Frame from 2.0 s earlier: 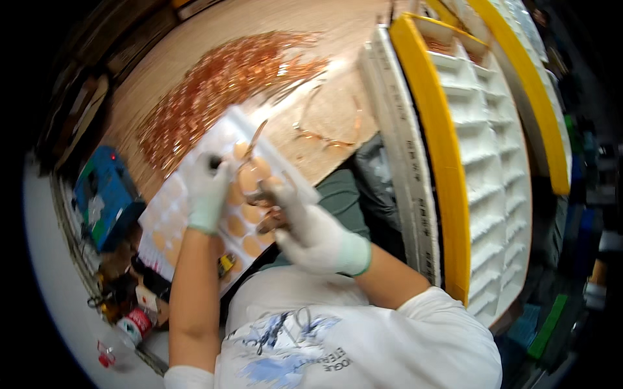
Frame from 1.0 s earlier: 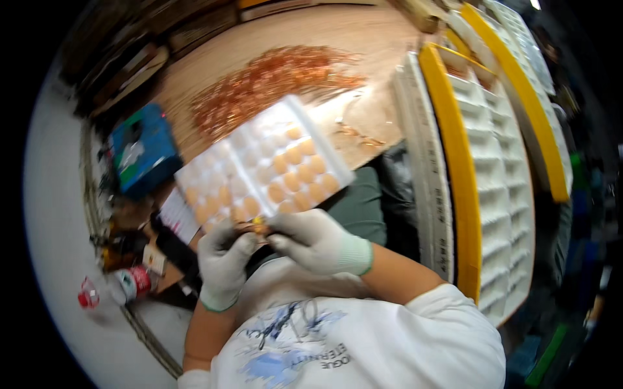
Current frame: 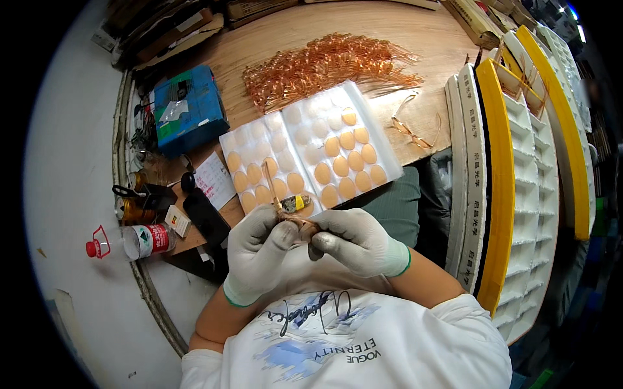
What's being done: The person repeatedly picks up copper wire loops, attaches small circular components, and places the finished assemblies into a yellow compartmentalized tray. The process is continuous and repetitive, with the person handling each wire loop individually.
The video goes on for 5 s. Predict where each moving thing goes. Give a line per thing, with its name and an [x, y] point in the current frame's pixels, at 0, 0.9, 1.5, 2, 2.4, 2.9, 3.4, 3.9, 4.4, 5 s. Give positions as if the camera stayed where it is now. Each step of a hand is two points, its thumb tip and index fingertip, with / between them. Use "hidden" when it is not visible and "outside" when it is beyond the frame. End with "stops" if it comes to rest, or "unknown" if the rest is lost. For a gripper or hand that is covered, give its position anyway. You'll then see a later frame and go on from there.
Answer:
copper-colored eyeglass frame: [300, 225] [310, 223] [328, 186] [406, 134] [402, 130] [411, 133] stops
copper-colored eyeglass frame: hidden hidden hidden [258, 109] [206, 121] [262, 240] [266, 209] [302, 207] [310, 206] [308, 205]
left hand: [290, 225]/[299, 228] [308, 235]/[302, 220] [319, 199]/[313, 191] [253, 100]/[243, 101] [212, 118]/[216, 120] [260, 250]/[261, 242] [263, 233]/[266, 221] [300, 222]/[299, 215] [303, 225]/[305, 215] [307, 222]/[303, 213]
right hand: [318, 239]/[305, 233] [324, 235]/[318, 222] [345, 196]/[333, 174] [410, 144]/[408, 138] [407, 140]/[404, 122] [237, 171]/[244, 154] [306, 203]/[308, 181] [316, 201]/[313, 191] [319, 205]/[315, 207] [318, 214]/[311, 212]

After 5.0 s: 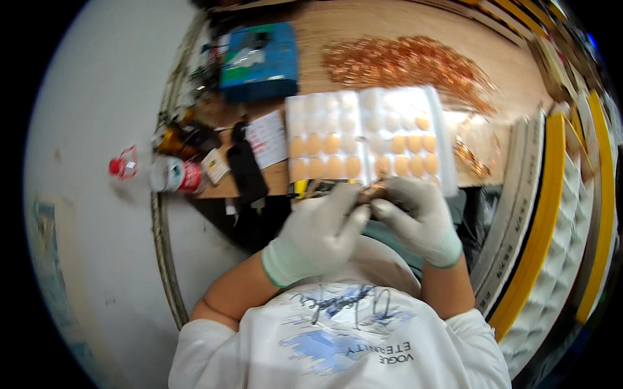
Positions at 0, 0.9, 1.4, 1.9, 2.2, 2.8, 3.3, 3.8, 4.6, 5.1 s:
copper-colored eyeglass frame: [471, 159] [471, 159] [471, 159] [471, 159] [471, 159] [471, 159] [464, 155] [578, 139] [563, 174] [565, 181]
copper-colored eyeglass frame: [370, 194] [490, 174] [376, 198] [356, 212] [360, 206] [385, 195] [463, 154] hidden hidden hidden
left hand: [363, 210]/[362, 199] [425, 123]/[418, 116] [361, 201]/[361, 186] [343, 213]/[347, 205] [350, 211]/[354, 203] [374, 202]/[376, 189] [355, 188]/[354, 169] [363, 178]/[365, 159] [376, 199]/[377, 183] [357, 99]/[349, 90]
right hand: [377, 205]/[370, 202] [486, 180]/[497, 155] [379, 215]/[373, 200] [363, 227]/[356, 221] [370, 224]/[365, 212] [403, 203]/[397, 178] [466, 167]/[465, 152] [574, 144]/[572, 124] [559, 181]/[557, 160] [560, 186]/[562, 166]

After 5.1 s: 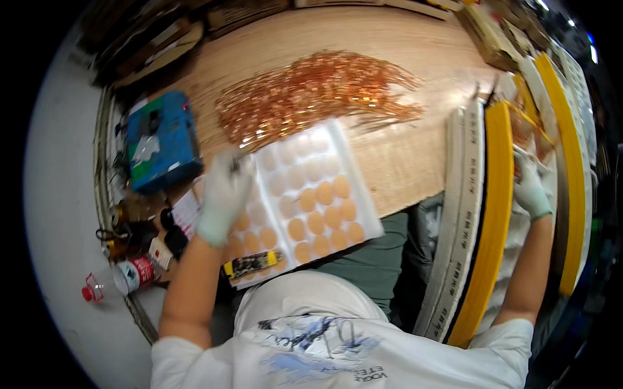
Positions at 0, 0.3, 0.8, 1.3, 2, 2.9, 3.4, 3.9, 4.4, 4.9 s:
copper-colored eyeglass frame: hidden [231, 121] [182, 153] [259, 296] [278, 302] [283, 314] [281, 353] [345, 344] [388, 312] [347, 304]
left hand: [249, 168]/[240, 158] [234, 117]/[235, 120] [196, 152]/[201, 143] [263, 296]/[265, 280] [280, 301]/[284, 290] [289, 312]/[288, 296] [290, 338]/[284, 321] [323, 316]/[323, 304] [295, 185]/[286, 176] [297, 184]/[285, 172]
right hand: [512, 174]/[512, 150] [460, 143]/[450, 113] [246, 227]/[249, 213] [281, 296]/[277, 290] [295, 298]/[292, 288] [295, 309]/[296, 298] [295, 341]/[308, 299] [353, 336]/[355, 325] [385, 298]/[374, 285] [333, 298]/[337, 265]

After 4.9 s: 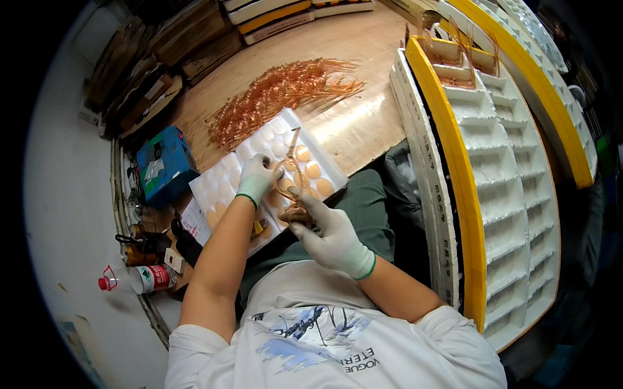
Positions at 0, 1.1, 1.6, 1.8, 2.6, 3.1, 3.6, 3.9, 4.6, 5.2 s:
copper-colored eyeglass frame: [296, 210] [259, 236] [263, 234] [273, 231] [238, 268] [285, 199] [346, 146] [354, 145] stops
copper-colored eyeglass frame: hidden hidden hidden hidden hidden hidden [215, 146] [171, 161] [235, 237] [244, 242]
left hand: [277, 169]/[267, 164] [248, 240]/[258, 232] [256, 245]/[264, 239] [250, 279]/[244, 271] [218, 286]/[209, 266] [243, 197]/[242, 192] [217, 136]/[217, 140] [179, 163]/[182, 166] [229, 249]/[233, 242] [239, 254]/[244, 246]
right hand: [298, 227]/[293, 190] [270, 244]/[266, 245] [271, 242]/[266, 237] [278, 238]/[274, 233] [241, 275]/[241, 268] [293, 200]/[285, 193] [339, 149]/[335, 137] [231, 214]/[229, 204] [243, 238]/[239, 227] [249, 248]/[246, 243]

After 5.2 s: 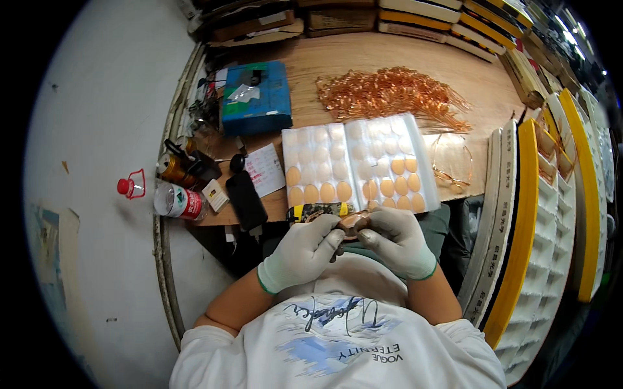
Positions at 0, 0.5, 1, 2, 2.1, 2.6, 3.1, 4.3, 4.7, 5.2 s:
copper-colored eyeglass frame: [351, 224] [371, 206] [448, 186] [386, 212] [385, 211] [384, 203] [444, 182] [454, 176] stops
copper-colored eyeglass frame: hidden hidden hidden hidden hidden hidden [324, 95] [381, 199] [390, 214] [406, 201]
left hand: [340, 234]/[343, 227] [367, 221]/[366, 213] [394, 167]/[387, 158] [378, 217]/[384, 210] [378, 217]/[383, 210] [381, 208]/[380, 202] [327, 90]/[326, 101] [370, 218]/[370, 205] [372, 225]/[375, 219] [401, 215]/[402, 203]
right hand: [361, 234]/[354, 226] [375, 219]/[378, 201] [445, 194]/[452, 171] [392, 224]/[386, 221] [390, 224]/[385, 221] [393, 218]/[391, 207] [452, 190]/[449, 176] [387, 216]/[397, 200] [394, 224]/[387, 219] [408, 211]/[421, 183]

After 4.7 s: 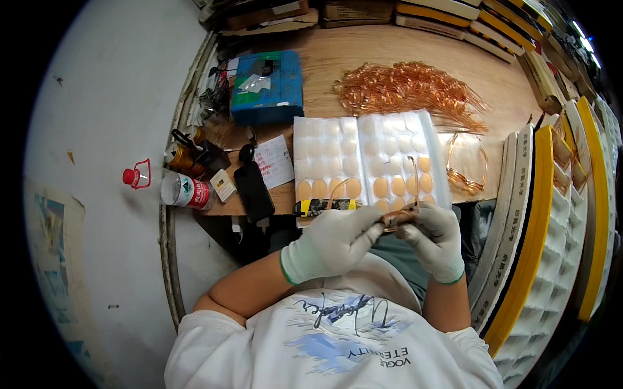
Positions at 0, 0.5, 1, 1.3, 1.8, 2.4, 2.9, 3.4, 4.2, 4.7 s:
copper-colored eyeglass frame: [465, 183] [465, 183] [465, 183] [465, 183] [465, 183] [465, 183] [454, 180] [537, 109] [569, 200] [569, 200]
copper-colored eyeglass frame: [397, 217] [415, 204] [477, 186] [443, 185] [417, 208] [419, 208] [456, 178] hidden hidden hidden
left hand: [377, 227]/[381, 221] [409, 219]/[410, 206] [415, 163]/[410, 151] [425, 184]/[426, 172] [407, 207]/[412, 199] [409, 219]/[411, 209] [375, 206]/[379, 195] [391, 200]/[394, 189] [414, 222]/[412, 216] [420, 221]/[416, 211]
right hand: [401, 228]/[393, 222] [416, 215]/[432, 185] [475, 200]/[489, 168] [444, 211]/[450, 175] [426, 225]/[416, 220] [427, 227]/[423, 212] [460, 189]/[458, 170] [553, 125]/[545, 105] [573, 211]/[571, 195] [566, 209]/[572, 198]

